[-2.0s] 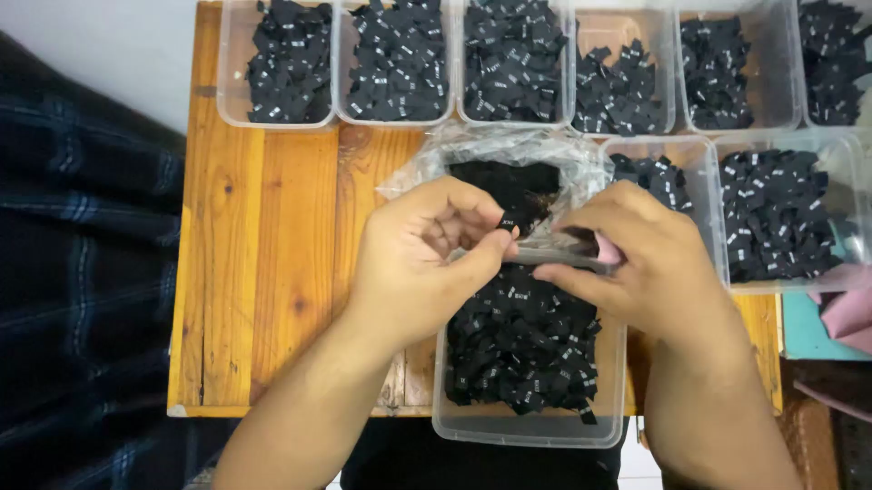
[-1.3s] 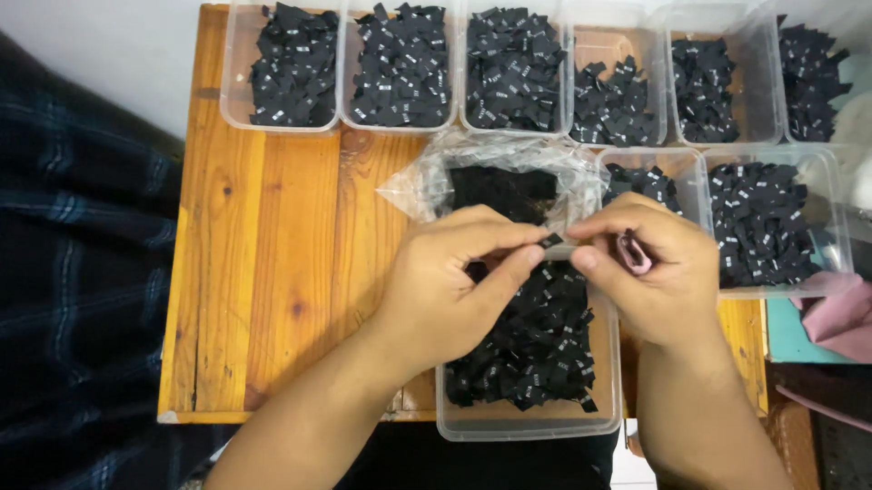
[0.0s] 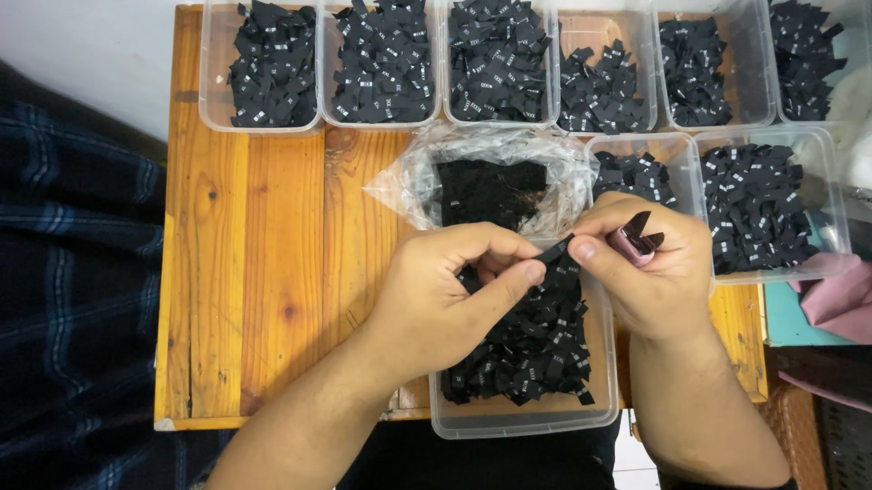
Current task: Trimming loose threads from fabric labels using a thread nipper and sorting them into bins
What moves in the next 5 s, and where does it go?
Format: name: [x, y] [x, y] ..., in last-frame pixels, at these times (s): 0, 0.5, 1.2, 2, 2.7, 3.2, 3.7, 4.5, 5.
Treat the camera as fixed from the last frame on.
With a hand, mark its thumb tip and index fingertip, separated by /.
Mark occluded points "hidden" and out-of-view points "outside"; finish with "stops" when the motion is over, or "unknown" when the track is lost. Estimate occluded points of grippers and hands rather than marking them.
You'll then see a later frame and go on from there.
pink thread nipper: [635, 241] [627, 244] [620, 251] [609, 258] [596, 262] [592, 272] [589, 270] [572, 256] [570, 266]
small black fabric label: [553, 250] [549, 250] [547, 255] [536, 250] [527, 255] [533, 259] [523, 249] [516, 245] [522, 252]
left hand: [537, 268]/[542, 266] [542, 271]/[543, 226] [535, 262]/[544, 249] [516, 243]/[522, 224] [522, 260]/[513, 255] [530, 262]/[519, 268] [522, 257]/[518, 253] [511, 252]/[514, 237] [513, 256]/[518, 248]
right hand: [572, 242]/[575, 240] [566, 244]/[570, 242] [560, 250]/[560, 250] [547, 253]/[559, 259] [533, 267]/[534, 254] [528, 271]/[538, 274] [527, 270]/[533, 273] [555, 274]/[543, 232] [540, 287]/[540, 239]

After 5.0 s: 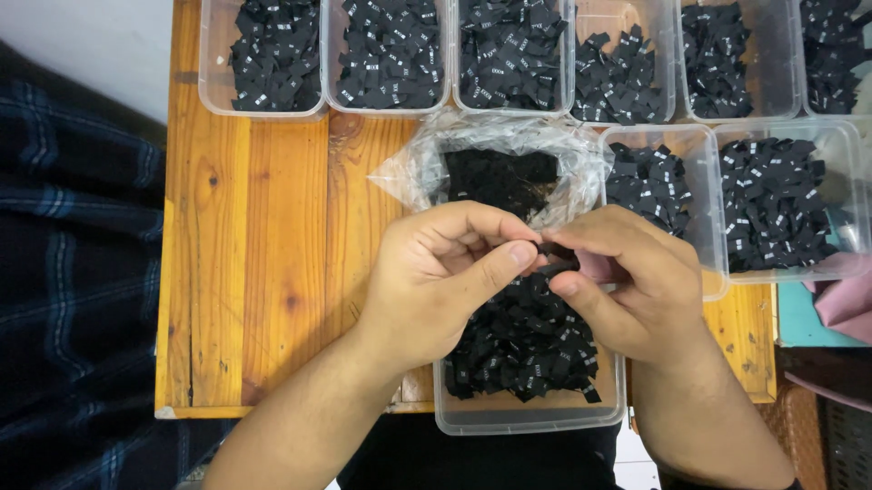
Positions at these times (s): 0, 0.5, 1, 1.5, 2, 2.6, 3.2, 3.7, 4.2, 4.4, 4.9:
right hand: [553, 283]/[554, 233] [557, 281]/[556, 235] [557, 281]/[553, 232] [554, 280]/[553, 230] [553, 282]/[552, 233] [553, 279]/[556, 237] [550, 292]/[551, 243] [550, 282]/[553, 244] [561, 264]/[564, 228] [561, 259]/[568, 223] [555, 258]/[573, 222]

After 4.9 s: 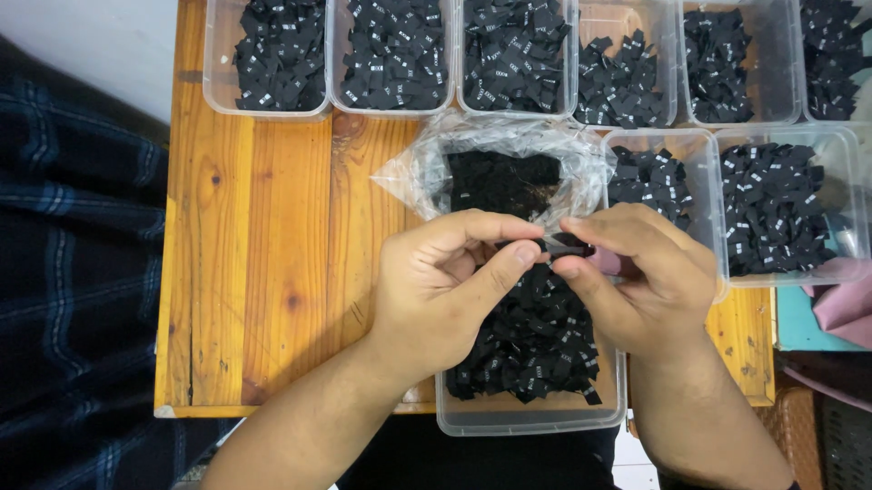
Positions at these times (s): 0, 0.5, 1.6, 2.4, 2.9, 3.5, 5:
pink thread nipper: [598, 256] [598, 248] [580, 244] [589, 251] [583, 250] [579, 253] [575, 257]
small black fabric label: [537, 244] [536, 241] [534, 240] [518, 240] [524, 238] [537, 246] [542, 247]
left hand: [532, 251]/[539, 232] [533, 251]/[532, 215] [535, 255]/[524, 225] [523, 246]/[514, 217] [524, 243]/[526, 229] [534, 250]/[537, 237] [536, 256]/[538, 243]
right hand: [559, 260]/[576, 225] [560, 250]/[579, 219] [557, 254]/[564, 214] [565, 256]/[563, 228] [567, 261]/[561, 230] stops

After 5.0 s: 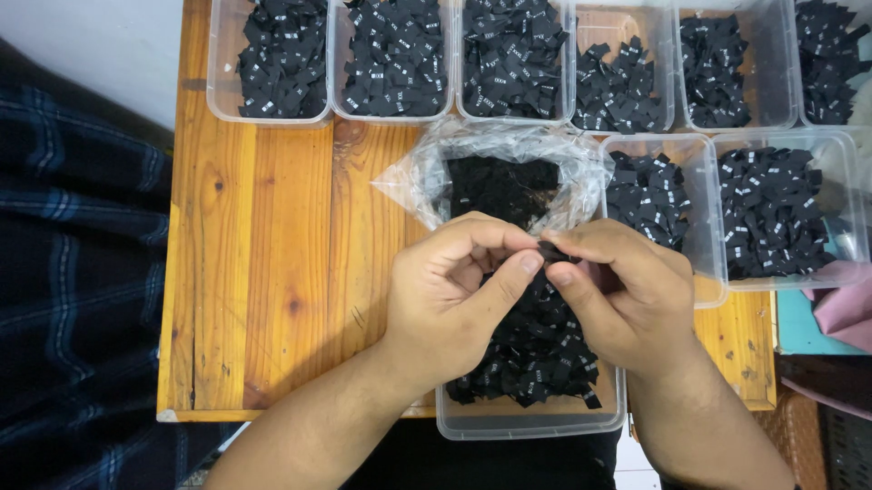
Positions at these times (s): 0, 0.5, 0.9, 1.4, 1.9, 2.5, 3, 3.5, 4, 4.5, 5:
left hand: [533, 259]/[535, 247] [530, 256]/[531, 246] [533, 257]/[534, 248] [520, 251]/[516, 228] [524, 256]/[513, 233] [526, 258]/[513, 237] [526, 260]/[513, 239] [527, 260]/[514, 242] stops

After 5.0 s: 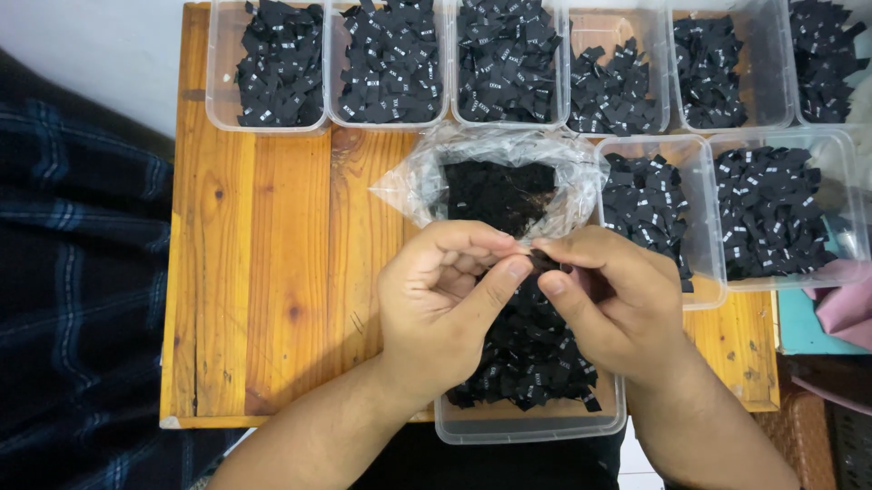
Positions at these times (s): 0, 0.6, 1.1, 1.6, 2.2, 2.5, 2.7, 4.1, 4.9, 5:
pink thread nipper: [561, 267] [560, 269] [573, 245] [607, 242] [613, 243] [615, 241] [617, 240] [638, 222] [621, 242] [625, 250]
small black fabric label: [529, 257] [530, 259] [515, 243] [483, 254] [487, 224] [500, 224] [463, 183] hidden hidden hidden
left hand: [522, 264]/[508, 247] [524, 267]/[513, 250] [512, 252]/[505, 236] [464, 234]/[507, 205] [486, 236]/[495, 199] [491, 236]/[495, 213] [457, 201]/[454, 178] [448, 291]/[478, 302] [512, 281]/[502, 286] [506, 256]/[506, 256]
right hand: [549, 279]/[551, 249] [547, 279]/[549, 252] [562, 258]/[565, 220] [585, 247]/[593, 201] [583, 248]/[593, 200] [585, 247]/[596, 200] [587, 244]/[597, 199] [604, 207]/[607, 188] [584, 230]/[580, 208] [579, 235]/[578, 214]

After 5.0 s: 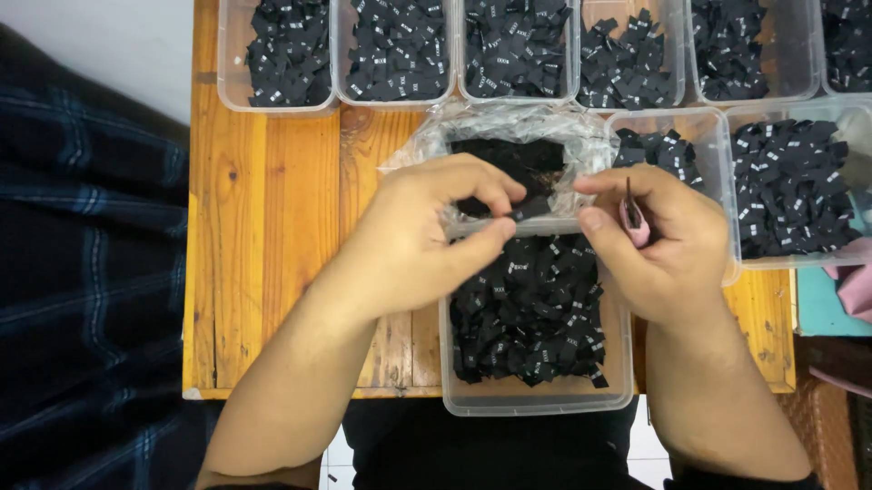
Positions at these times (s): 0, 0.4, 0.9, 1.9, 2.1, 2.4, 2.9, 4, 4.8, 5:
pink thread nipper: [634, 219] [627, 229] [624, 237] [631, 236] [628, 234] [603, 229] [568, 233] [569, 236] [648, 220] [654, 217]
small black fabric label: [529, 208] [548, 221] [553, 221] [553, 221] [551, 216] [525, 197] [538, 216] [547, 226] [514, 180] [480, 154]
left hand: [510, 225]/[510, 225] [529, 231]/[523, 237] [553, 236]/[557, 214] [551, 231]/[555, 219] [549, 223]/[551, 217] [524, 206]/[527, 210] [537, 219]/[542, 223] [547, 229]/[549, 229] [516, 197]/[525, 157] [481, 169]/[475, 148]
right hand: [587, 205]/[585, 183] [568, 219]/[565, 204] [561, 223]/[563, 224] [570, 221]/[572, 226] [569, 219]/[569, 220] [602, 241]/[556, 208] [567, 249]/[550, 232] [568, 251]/[548, 240] [664, 203]/[610, 191] [674, 194]/[619, 185]

